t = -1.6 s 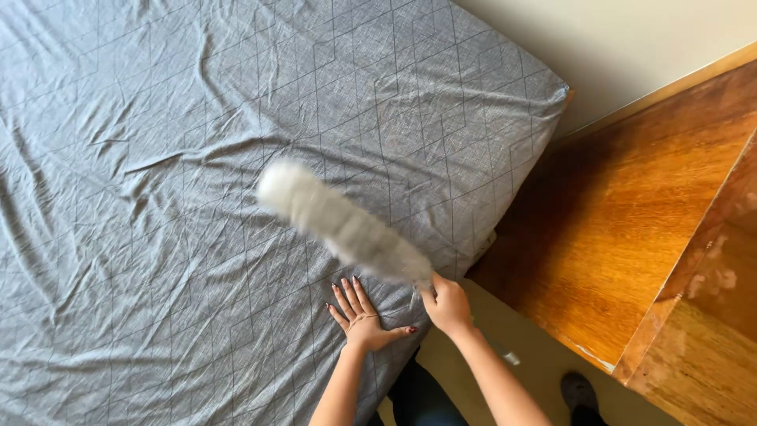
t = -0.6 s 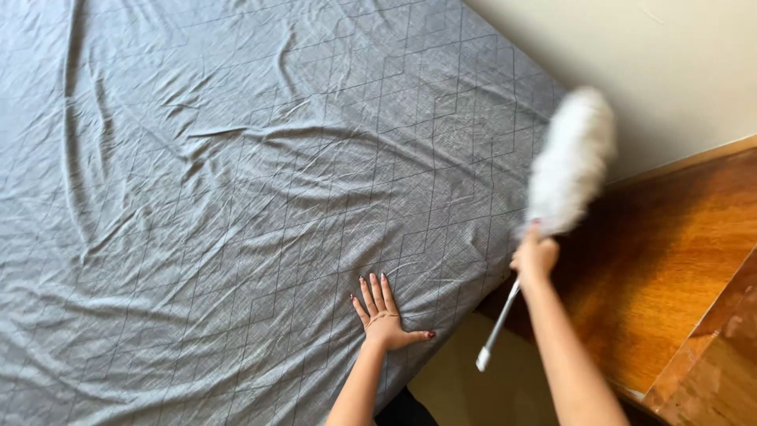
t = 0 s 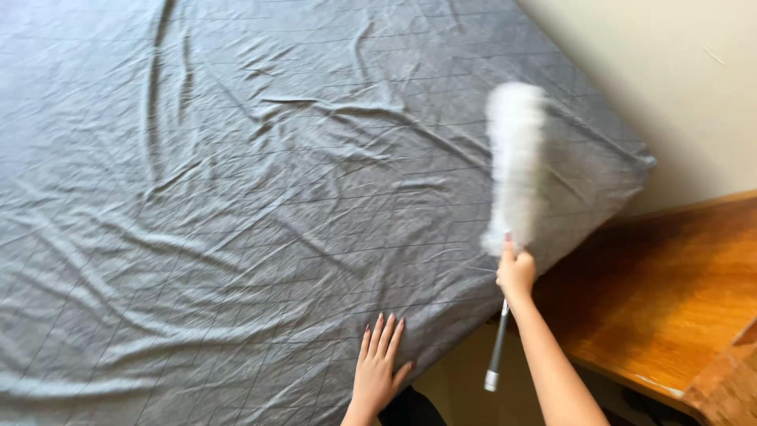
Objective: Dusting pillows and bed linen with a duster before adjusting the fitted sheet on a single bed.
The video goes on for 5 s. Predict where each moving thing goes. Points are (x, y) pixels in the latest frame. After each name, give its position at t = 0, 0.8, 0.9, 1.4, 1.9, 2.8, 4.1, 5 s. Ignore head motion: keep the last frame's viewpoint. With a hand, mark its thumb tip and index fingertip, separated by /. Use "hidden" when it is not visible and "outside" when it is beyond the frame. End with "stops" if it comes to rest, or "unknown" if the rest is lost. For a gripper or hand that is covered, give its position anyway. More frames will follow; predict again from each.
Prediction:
fluffy white-grey duster with a thin handle: (512, 201) (459, 184) (450, 196) outside (318, 297) (452, 258) outside outside
left hand: (416, 365)/(403, 321) (305, 411)/(265, 392) (282, 423)/(238, 411) outside outside outside outside outside
right hand: (501, 242)/(496, 263) (431, 223)/(433, 241) (414, 231)/(417, 248) outside (364, 350)/(363, 347) (430, 276)/(425, 285) outside outside

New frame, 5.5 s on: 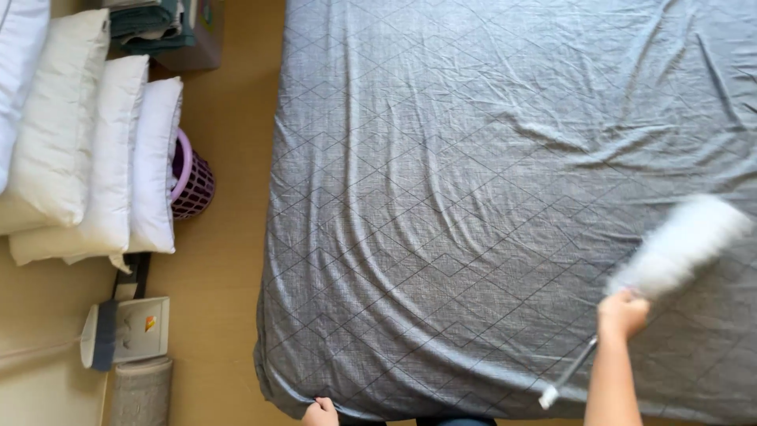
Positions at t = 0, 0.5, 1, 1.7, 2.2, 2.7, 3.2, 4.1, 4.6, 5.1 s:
fluffy white-grey duster with a thin handle: (660, 265) (274, 307) (386, 291) (431, 314) (367, 245) (301, 108) (452, 144) outside (485, 119) outside
left hand: (318, 390)/(322, 407) (330, 400)/(334, 400) (215, 357)/(229, 356) (240, 308)/(246, 312) (188, 238)/(197, 239) (248, 148)/(257, 152) (247, 97)/(253, 100) outside outside outside
right hand: (616, 282)/(614, 290) (311, 329)/(315, 326) (387, 347)/(384, 356) (388, 348)/(400, 353) (352, 280)/(348, 292) (302, 157)/(306, 158) (407, 130)/(404, 144) (355, 10)/(358, 14) (459, 108)/(447, 111) outside

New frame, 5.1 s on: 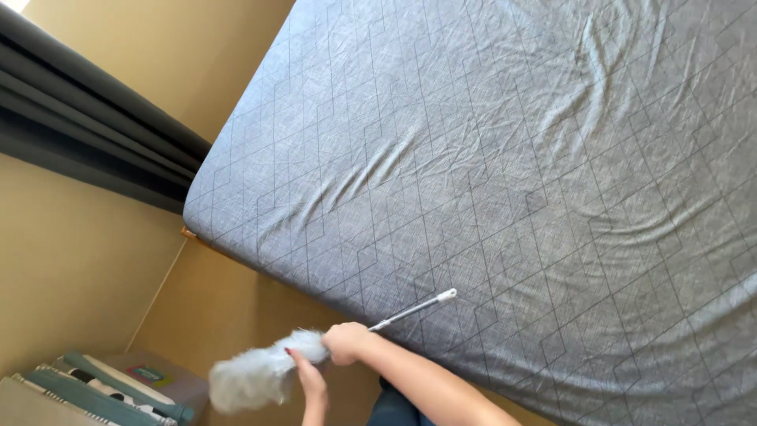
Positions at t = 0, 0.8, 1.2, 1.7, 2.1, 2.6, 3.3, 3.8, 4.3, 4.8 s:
fluffy white-grey duster with a thin handle: (293, 355) (514, 329) (234, 215) (322, 154) (480, 205) (378, 136) (603, 325) (247, 220) (260, 125) (549, 414)
left hand: (300, 346)/(307, 335) (447, 331)/(454, 319) (229, 262)/(224, 265) (305, 196)/(305, 213) (385, 206)/(389, 180) (321, 233)/(323, 200) (336, 223)/(335, 187) (274, 229)/(289, 237) (320, 201)/(320, 205) (492, 366)/(492, 359)
right hand: (343, 348)/(337, 344) (481, 350)/(485, 343) (485, 322)/(487, 327) (387, 250)/(376, 252) (495, 275)/(487, 285) (369, 207)/(371, 211) (545, 284)/(538, 275) (306, 257)/(305, 269) (514, 348)/(505, 342) (449, 402)/(447, 405)

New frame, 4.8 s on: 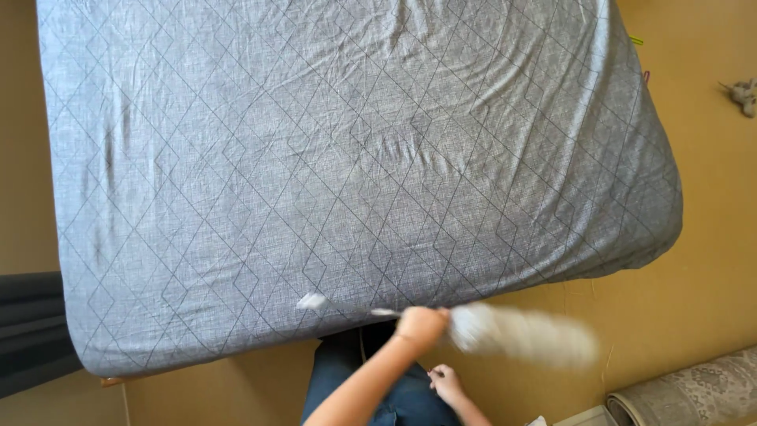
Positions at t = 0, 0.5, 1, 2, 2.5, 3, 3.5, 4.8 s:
fluffy white-grey duster with a thin handle: (487, 329) (105, 392) (181, 260) (322, 169) (182, 196) (383, 246) (144, 201) (377, 251)
left hand: (431, 322)/(428, 316) (144, 362)/(167, 356) (214, 296)/(240, 304) (189, 295)/(168, 262) (173, 319)/(202, 293) (170, 302)/(187, 292) (154, 337)/(177, 332) (112, 174)/(125, 173)
right hand: (429, 371)/(429, 374) (448, 333)/(443, 335) (270, 332)/(258, 347) (291, 230)/(305, 216) (210, 260)/(223, 244) (333, 281)/(341, 274) (176, 273)/(175, 263) (323, 264)/(336, 261)

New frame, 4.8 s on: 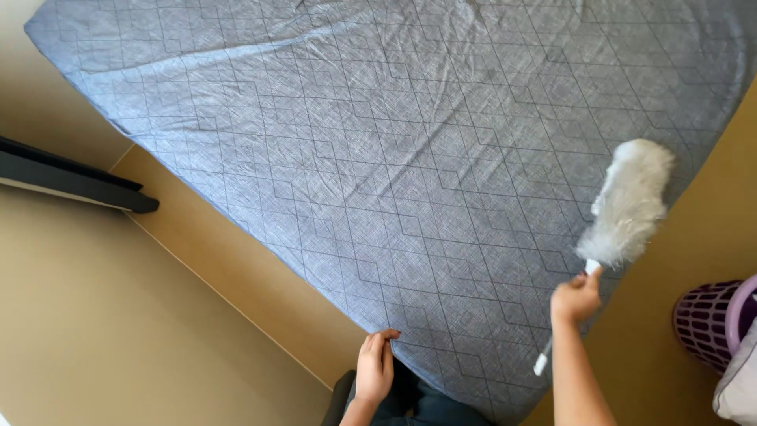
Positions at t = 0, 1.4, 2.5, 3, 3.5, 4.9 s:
fluffy white-grey duster with a thin handle: (615, 228) (213, 268) (419, 209) (334, 229) (397, 192) (369, 199)
left hand: (386, 344)/(394, 335) (217, 277)/(237, 274) (351, 255)/(346, 234) (342, 320)/(335, 277) (345, 315)/(344, 278) (253, 309)/(251, 309)
right hand: (575, 276)/(583, 265) (265, 289)/(256, 278) (438, 250)/(434, 264) (362, 276)/(362, 281) (427, 247)/(427, 246) (378, 256)/(379, 251)

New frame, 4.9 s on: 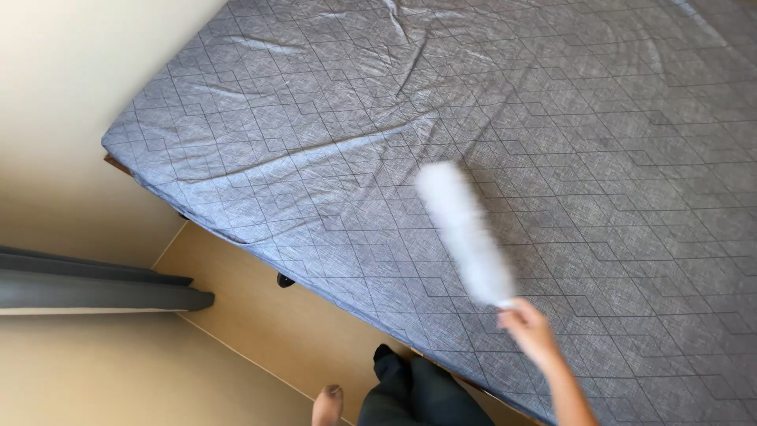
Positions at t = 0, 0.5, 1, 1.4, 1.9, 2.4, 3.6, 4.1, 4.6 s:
fluffy white-grey duster with a thin handle: (477, 254) (597, 256) (323, 362) (643, 248) (260, 332) (563, 199) (595, 238) (289, 240) (337, 204)
right hand: (503, 313)/(499, 306) (553, 286)/(558, 284) (371, 353)/(362, 352) (610, 270)/(609, 272) (315, 328)/(295, 325) (538, 232)/(542, 218) (572, 273)/(582, 276) (330, 299)/(330, 301) (374, 249)/(371, 244)

